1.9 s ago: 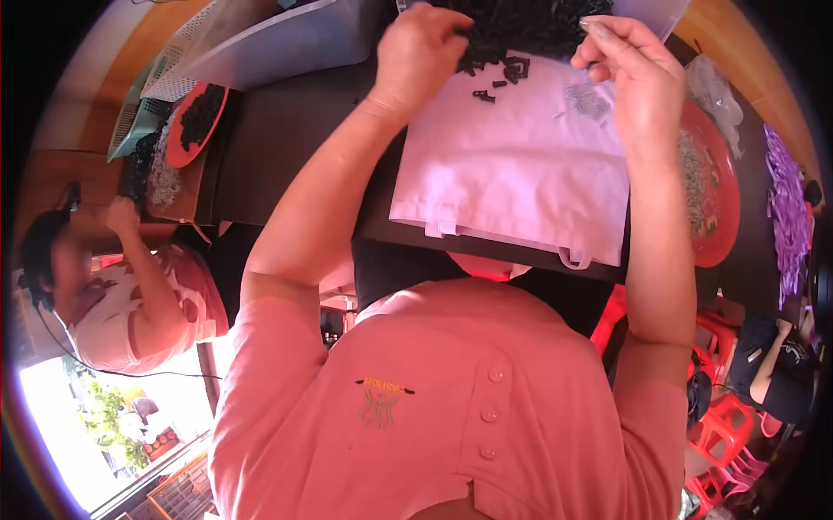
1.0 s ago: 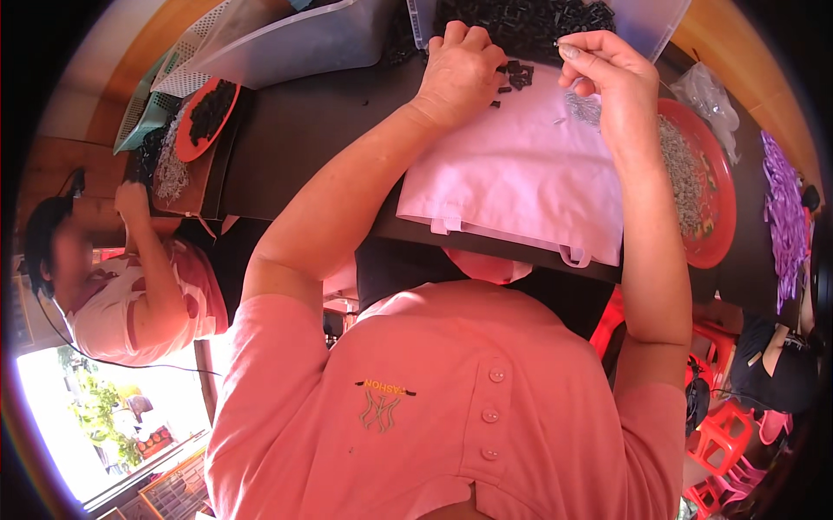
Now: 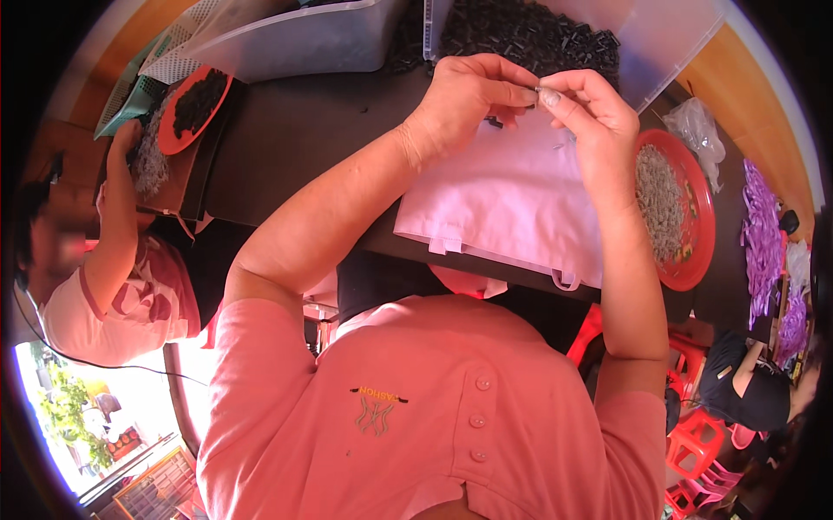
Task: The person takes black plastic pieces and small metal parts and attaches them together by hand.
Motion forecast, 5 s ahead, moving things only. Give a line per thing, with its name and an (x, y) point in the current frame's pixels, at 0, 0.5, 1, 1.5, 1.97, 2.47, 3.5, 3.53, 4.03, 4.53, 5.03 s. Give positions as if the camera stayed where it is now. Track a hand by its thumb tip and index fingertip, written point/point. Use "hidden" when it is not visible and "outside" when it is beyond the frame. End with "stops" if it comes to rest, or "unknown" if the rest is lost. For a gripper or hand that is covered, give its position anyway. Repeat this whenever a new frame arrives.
small black plastic piece: (534, 96) (530, 95) (535, 103) (531, 103) (505, 56) (516, 84) (525, 92) (525, 92) (534, 96) (534, 105) (535, 108)
left hand: (528, 93)/(533, 86) (523, 88)/(531, 78) (530, 118)/(548, 76) (529, 96)/(533, 71) (506, 61)/(501, 62) (511, 89)/(504, 86) (525, 108)/(523, 103) (525, 108)/(522, 102) (531, 105)/(528, 98) (531, 115)/(530, 112) (533, 117)/(532, 115)
right hand: (548, 92)/(546, 88) (550, 87)/(548, 83) (549, 108)/(546, 101) (531, 118)/(533, 99) (526, 111)/(528, 97) (506, 128)/(510, 120) (534, 100)/(531, 94) (534, 99)/(530, 94) (546, 93)/(536, 83) (550, 105)/(546, 100) (546, 107)/(539, 103)

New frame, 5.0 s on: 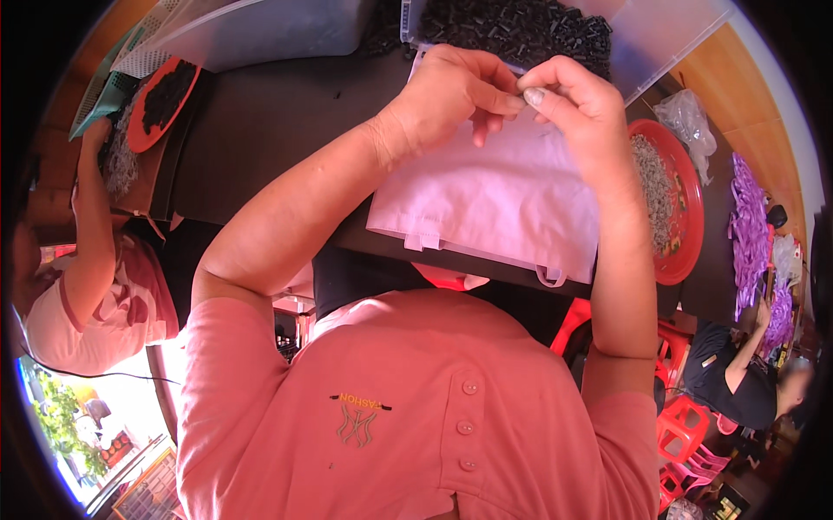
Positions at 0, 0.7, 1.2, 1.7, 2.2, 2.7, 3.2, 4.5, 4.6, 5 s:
small black plastic piece: (521, 94) (518, 97) (520, 94) (515, 97) (534, 73) (530, 76) (533, 85) stops
left hand: (518, 102)/(517, 100) (514, 105)/(512, 101) (517, 104)/(518, 101) (514, 102)/(512, 101) (524, 78)/(528, 78) (521, 76)/(524, 78) (522, 89)/(527, 88) (516, 79)/(524, 86) stops
right hand: (533, 92)/(525, 88) (523, 93)/(525, 86) (533, 93)/(538, 91) (525, 93)/(524, 91) (548, 69)/(543, 59) (556, 68)/(548, 54) (546, 79)/(542, 72) (515, 95)/(532, 75) stops

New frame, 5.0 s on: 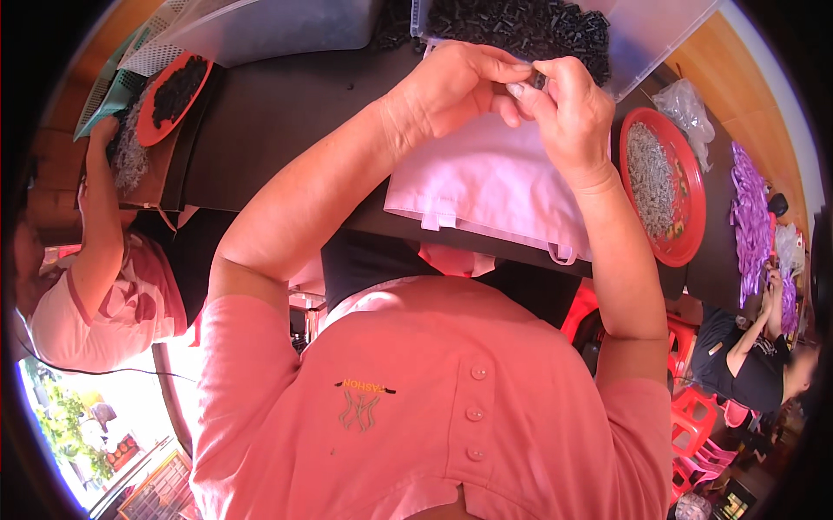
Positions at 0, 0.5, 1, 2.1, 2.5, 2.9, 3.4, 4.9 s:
small metal part: hidden hidden hidden (583, 46) (581, 50) (570, 51) (568, 51) (537, 64)
left hand: (525, 64)/(535, 78) outside (532, 109)/(537, 96) (477, 25)/(470, 21) (472, 65)/(467, 60) (495, 75)/(486, 64) (500, 72)/(498, 64) (531, 73)/(531, 74)
right hand: (521, 88)/(538, 71) (579, 56)/(604, 36) (596, 46)/(606, 42) (589, 51)/(586, 43) (590, 53)/(581, 41) (580, 55)/(571, 44) (579, 55)/(570, 44) (545, 64)/(537, 59)

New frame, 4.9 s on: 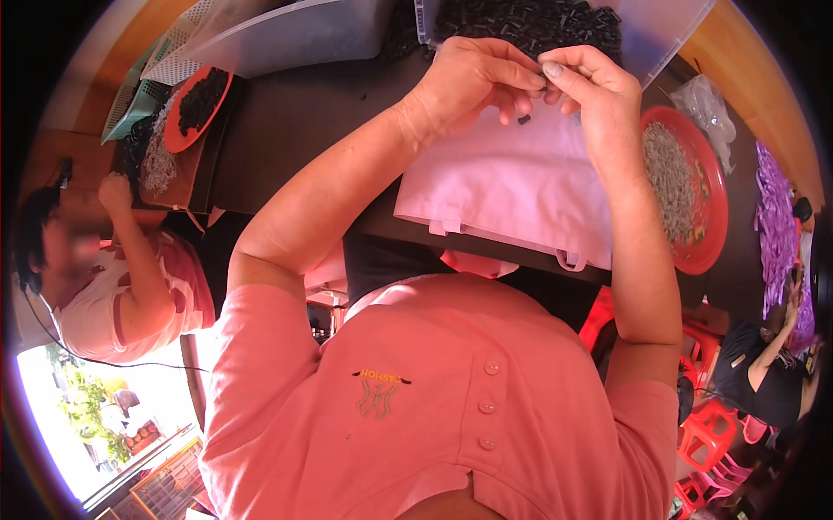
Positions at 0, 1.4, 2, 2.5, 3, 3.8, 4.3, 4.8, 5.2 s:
left hand: (535, 76)/(538, 76) (522, 70)/(523, 69) (531, 78)/(530, 74) (533, 77)/(535, 76) (529, 82)/(528, 77) (521, 73)/(524, 72) (524, 77)/(531, 78) (538, 85)/(542, 92) (537, 74)/(545, 85)
right hand: (550, 65)/(542, 61) (551, 69)/(542, 64) (543, 58)/(535, 57) (545, 60)/(539, 62) (537, 71)/(542, 74) (525, 92)/(533, 65) (526, 87)/(537, 63) (536, 96)/(547, 76) (534, 91)/(545, 74)

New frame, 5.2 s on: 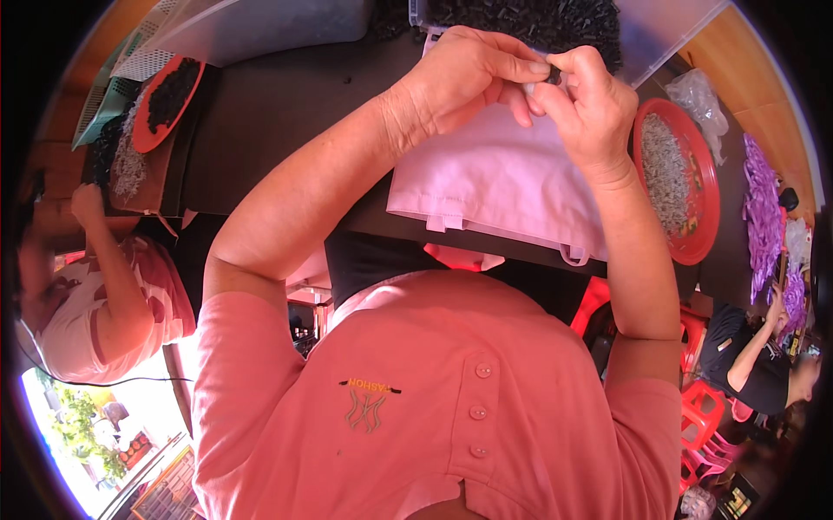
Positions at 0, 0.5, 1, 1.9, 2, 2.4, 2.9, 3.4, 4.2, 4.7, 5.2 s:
left hand: (544, 64)/(550, 75) outside (479, 59)/(479, 50) (486, 79)/(485, 72) (486, 72)/(489, 68) (473, 62)/(480, 55) (488, 76)/(491, 70) (493, 117)/(493, 109) (499, 87)/(500, 82) (500, 85)/(499, 78) (511, 87)/(515, 74)
right hand: (537, 82)/(551, 64) (570, 51)/(594, 30) (583, 46)/(592, 38) (563, 92)/(554, 81) (569, 83)/(563, 72) (551, 95)/(540, 86) (562, 97)/(548, 88) (563, 95)/(551, 85) (560, 89)/(552, 79) (539, 104)/(537, 94) (535, 92)/(529, 86)

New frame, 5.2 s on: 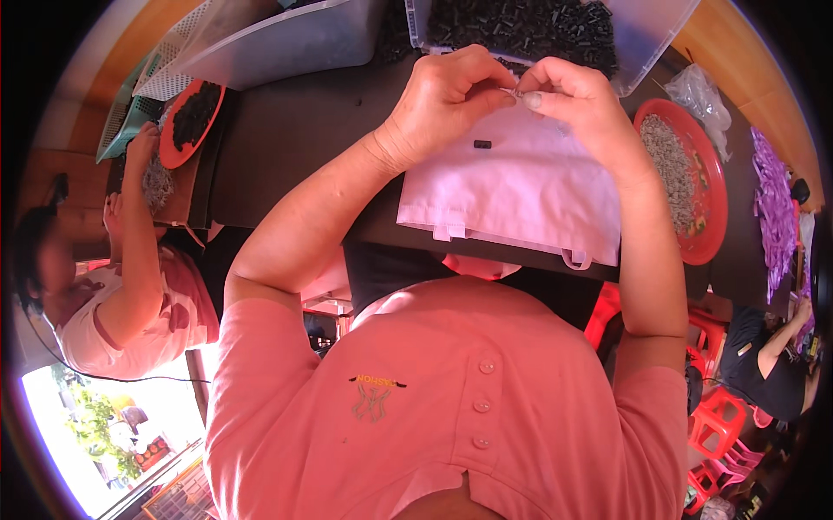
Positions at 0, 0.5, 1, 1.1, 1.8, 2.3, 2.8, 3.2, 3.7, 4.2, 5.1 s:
small black plastic piece: (482, 144) (482, 144) (482, 144) (482, 144) (482, 144) (482, 144) (482, 144) (482, 144) (482, 144) (479, 138) (475, 124)
small metal part: (515, 95) (514, 85) (516, 81) (516, 80) (525, 72) (528, 76) (517, 81) (518, 79) (520, 77) (529, 72) (514, 62)
left hand: (505, 98)/(508, 85) (505, 90)/(497, 81) (506, 86)/(500, 89) (505, 83)/(501, 88) (511, 87)/(507, 92) (511, 83)/(513, 63) (509, 90)/(501, 87) (504, 78)/(503, 82) (505, 89)/(506, 94) (476, 148)/(483, 137) (468, 128)/(466, 116)
right hand: (529, 100)/(524, 95) (525, 81)/(517, 96) (524, 74)/(524, 90) (525, 72)/(526, 90) (534, 74)/(533, 75) (541, 80)/(539, 78) (528, 86)/(525, 85) (540, 92)/(532, 77) (532, 75)/(526, 70) (538, 72)/(536, 69) (527, 64)/(516, 55)

